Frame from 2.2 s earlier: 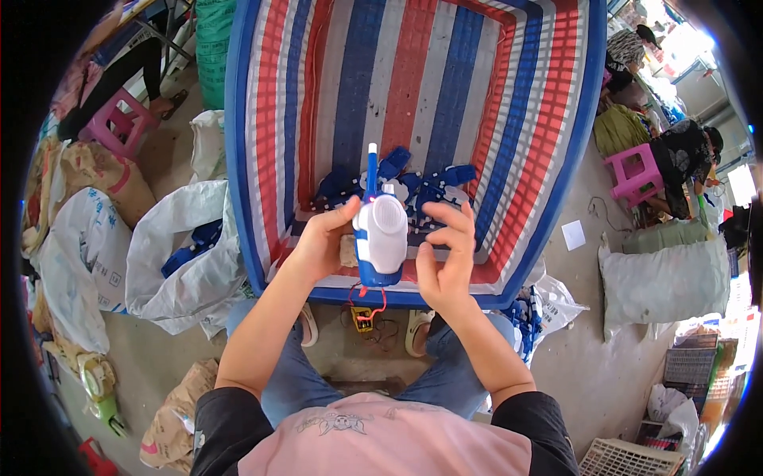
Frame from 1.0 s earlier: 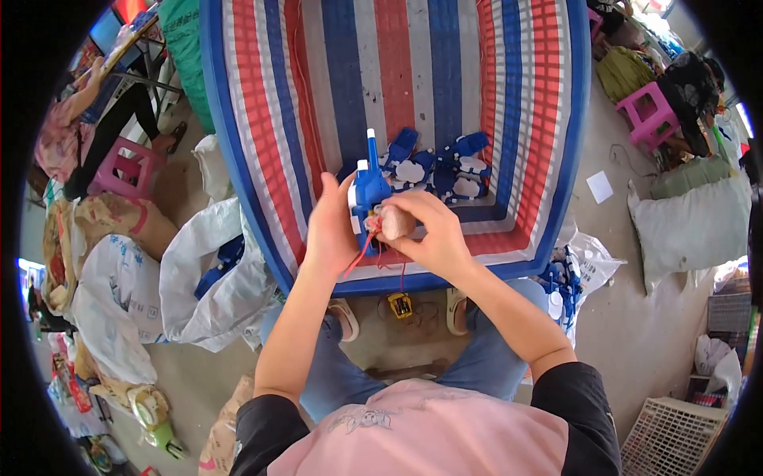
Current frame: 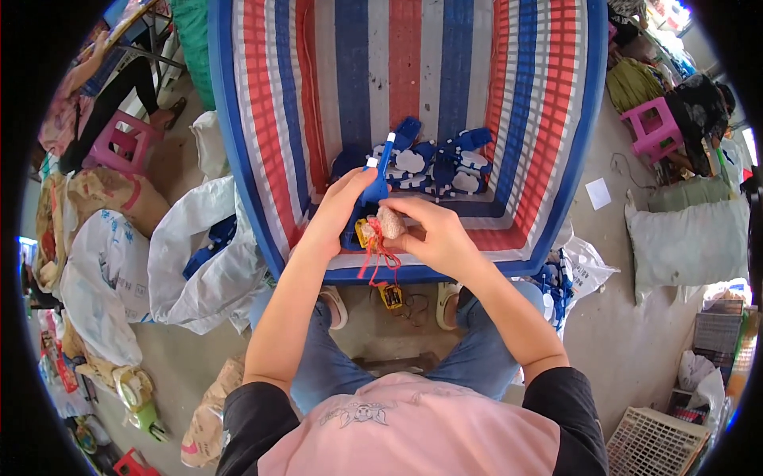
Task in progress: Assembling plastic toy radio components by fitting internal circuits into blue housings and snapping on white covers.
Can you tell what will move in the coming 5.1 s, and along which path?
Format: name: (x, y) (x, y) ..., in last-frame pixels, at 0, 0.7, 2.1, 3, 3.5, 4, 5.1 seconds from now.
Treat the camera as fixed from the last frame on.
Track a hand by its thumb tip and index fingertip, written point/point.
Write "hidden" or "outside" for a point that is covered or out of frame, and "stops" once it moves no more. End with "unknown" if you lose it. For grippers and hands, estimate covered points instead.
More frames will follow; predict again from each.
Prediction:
blue and white toy walkie-talkie: (367, 202) (366, 198) (399, 204) (419, 182) (399, 182) (413, 196) (403, 197)
yellow battery tester with red string: (379, 227) (378, 220) (368, 230) (395, 213) (388, 207) (398, 217) (389, 216)
left hand: (365, 168)/(381, 177) (357, 176)/(370, 180) (371, 202)/(401, 179) (404, 187)/(424, 161) (389, 181)/(410, 161) (398, 192)/(426, 170) (387, 192)/(419, 169)
right hand: (390, 240)/(385, 203) (389, 225)/(384, 195) (467, 214)/(469, 194) (514, 198)/(559, 182) (463, 194)/(468, 147) (488, 205)/(522, 177) (466, 203)/(485, 164)

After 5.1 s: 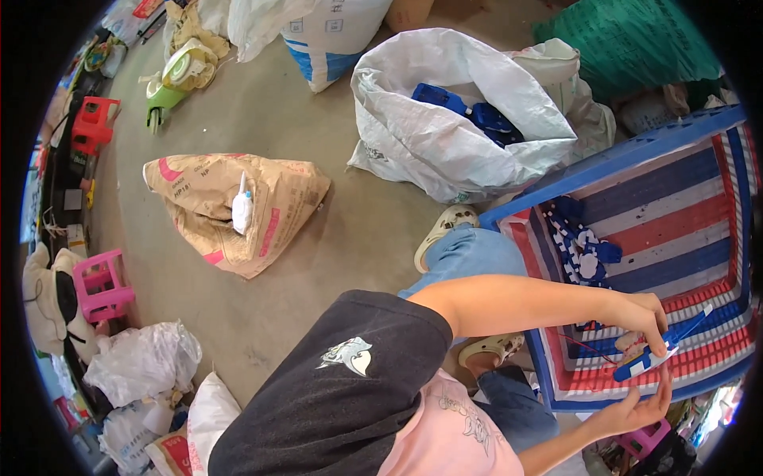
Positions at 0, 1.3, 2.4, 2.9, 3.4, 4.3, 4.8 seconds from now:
blue and white toy walkie-talkie: (647, 356) (624, 356) hidden hidden hidden hidden hidden
blue and white toy walkie-talkie: hidden hidden hidden (580, 316) (590, 317) (612, 292) (586, 299)
yellow battery tester with red string: (629, 345) (598, 402) (567, 443) (596, 317) (586, 319) (625, 327) (592, 328)
left hand: (660, 359)/(657, 352) (640, 341)/(633, 335) (601, 323)/(598, 312) (594, 311)/(615, 296) (601, 322)/(625, 305) (650, 265)/(631, 296) (625, 292)/(606, 304)
right hand: (644, 386)/(666, 390) (600, 420)/(611, 390) (569, 443)/(564, 441) (584, 314)/(587, 314) (588, 321)/(591, 324) (618, 342)/(632, 322) (587, 337)/(607, 324)

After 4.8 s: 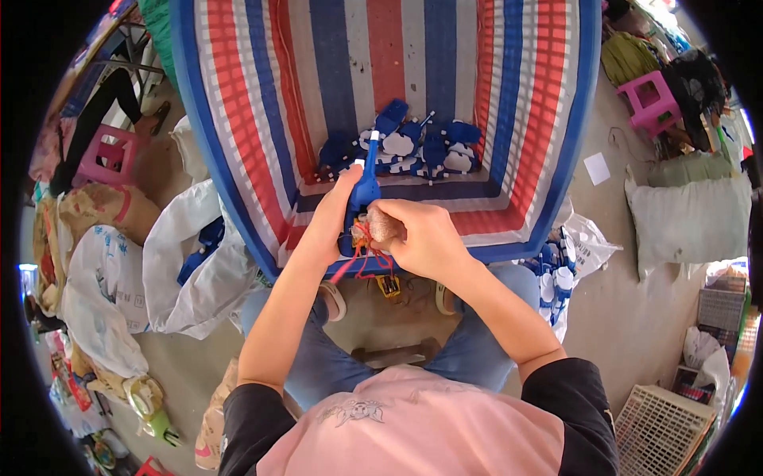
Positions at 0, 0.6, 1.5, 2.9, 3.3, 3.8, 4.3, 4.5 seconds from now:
blue and white toy walkie-talkie: (360, 209) (397, 159) (383, 210) (206, 253) hidden hidden hidden hidden
yellow battery tester with red string: (373, 228) (365, 230) (349, 232) (367, 215) (379, 198) (384, 219) (397, 163) (386, 162)
open white woven sack: (198, 262) (198, 262) (198, 262) (202, 263) (224, 251) (172, 249) stops
left hand: (353, 163)/(374, 184) (287, 162)/(352, 133) (357, 204)/(379, 180) (181, 248)/(156, 246) (159, 249)/(148, 250) (131, 197)/(116, 177) (330, 226)/(333, 200) (321, 222)/(325, 199)
right hand: (387, 235)/(377, 204) (406, 186)/(397, 153) (441, 200)/(425, 200) (369, 232)/(372, 209) (376, 215)/(382, 196) (395, 231)/(396, 210) (393, 169)/(400, 154) (392, 169)/(389, 156)

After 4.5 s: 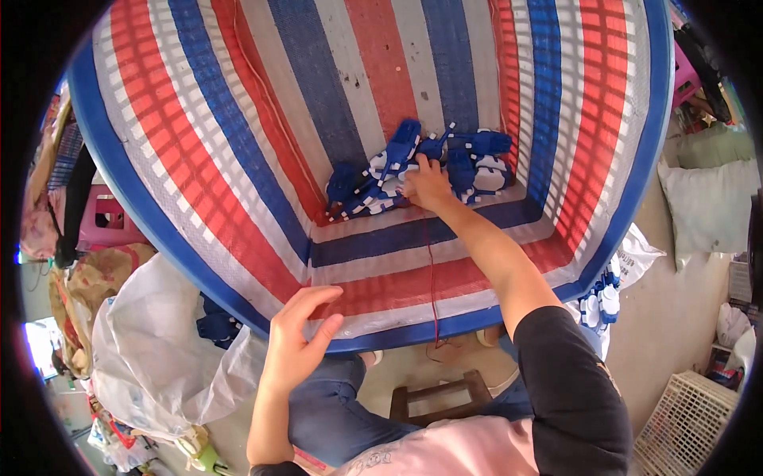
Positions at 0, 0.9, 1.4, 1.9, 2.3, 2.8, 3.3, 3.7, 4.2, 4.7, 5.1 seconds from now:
blue and white toy walkie-talkie: (412, 174) outside outside outside outside hidden hidden hidden hidden outside (136, 378)
yellow battery tester with red string: (408, 189) (434, 365) (401, 370) (375, 340) (451, 363) (364, 445) (362, 432) (359, 439) (341, 444) (403, 275) (421, 220)
left hand: (342, 320)/(342, 292) (327, 282)/(397, 282) (368, 298)/(404, 299) (303, 290)/(347, 283) (265, 393)/(373, 300) (345, 460)/(416, 364) (345, 435)/(406, 365) (337, 450)/(405, 353) (297, 450)/(368, 349) (215, 452)/(255, 353) (157, 364)/(113, 353)
right hand: (415, 197)/(410, 181) (435, 396)/(435, 342) (405, 388)/(403, 355) (382, 347)/(380, 319) (426, 382)/(415, 333) (430, 369)/(413, 334) (401, 416)/(388, 389) outside/(419, 461) (411, 475)/(422, 450) (340, 421)/(297, 383) (417, 231)/(431, 224)

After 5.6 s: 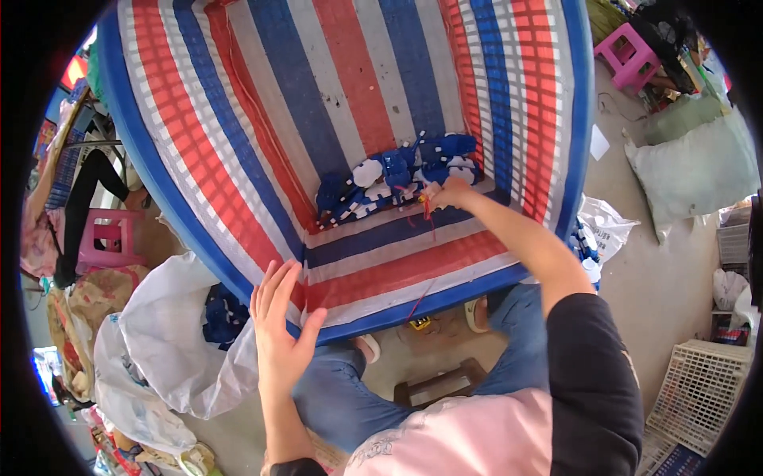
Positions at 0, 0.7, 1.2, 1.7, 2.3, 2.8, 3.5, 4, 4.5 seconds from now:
blue and white toy walkie-talkie: (459, 176) (379, 335) (321, 301) (333, 306) (314, 292) (366, 339) (380, 415) (373, 364) (372, 349)
yellow battery tester with red string: (429, 196) (406, 234) (442, 376) (357, 325) (338, 294) (343, 339) (353, 409) (349, 379) (348, 369)
left hand: (312, 310)/(292, 268) (318, 284)/(394, 279) (282, 262)/(330, 256) (316, 268)/(336, 269) (282, 268)/(309, 259) (294, 376)/(346, 278) (340, 409)/(398, 345) (323, 372)/(376, 298) (314, 362)/(368, 286)
right hand: (430, 208)/(445, 202) (445, 274)/(432, 219) (455, 383)/(401, 341) (377, 331)/(358, 303) (354, 293)/(336, 273) (390, 338)/(368, 318) (368, 364)/(363, 352) (393, 412)/(405, 369) (454, 441)/(455, 368)

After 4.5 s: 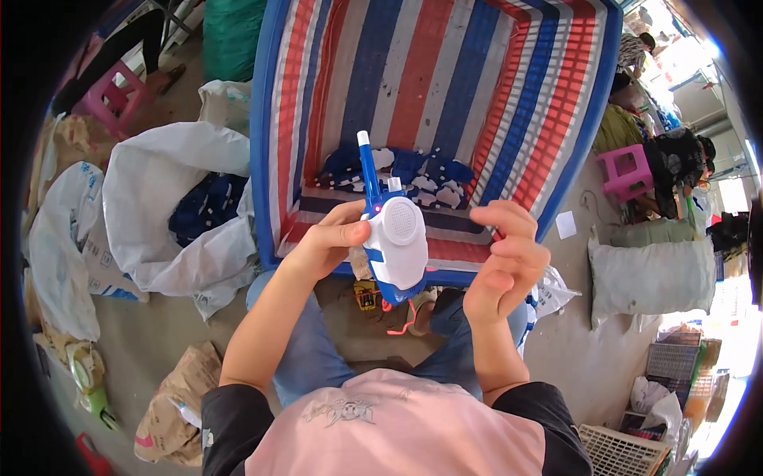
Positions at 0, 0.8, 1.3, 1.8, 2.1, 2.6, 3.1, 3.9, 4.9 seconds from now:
blue and white toy walkie-talkie: (396, 245) (378, 231) (374, 226) (381, 243) (343, 196) (336, 204) (338, 210) (370, 231) (357, 238)
yellow battery tester with red string: (360, 262) (343, 242) (340, 241) (344, 253) (379, 217) (363, 219) (354, 231) (347, 260) (399, 249)
left hand: (360, 226)/(396, 210) (349, 198)/(386, 197) (340, 191)/(381, 188) (347, 220)/(388, 205) (294, 162)/(359, 150) (311, 162)/(359, 159) (343, 175)/(363, 172) (321, 222)/(377, 180) (284, 207)/(375, 177)
right hand: (486, 282)/(485, 240) (395, 277)/(419, 234) (402, 247)/(415, 217) (436, 198)/(417, 182) (403, 224)/(391, 208) (365, 236)/(382, 204) (356, 248)/(365, 215) (378, 254)/(366, 237) (404, 273)/(396, 237)

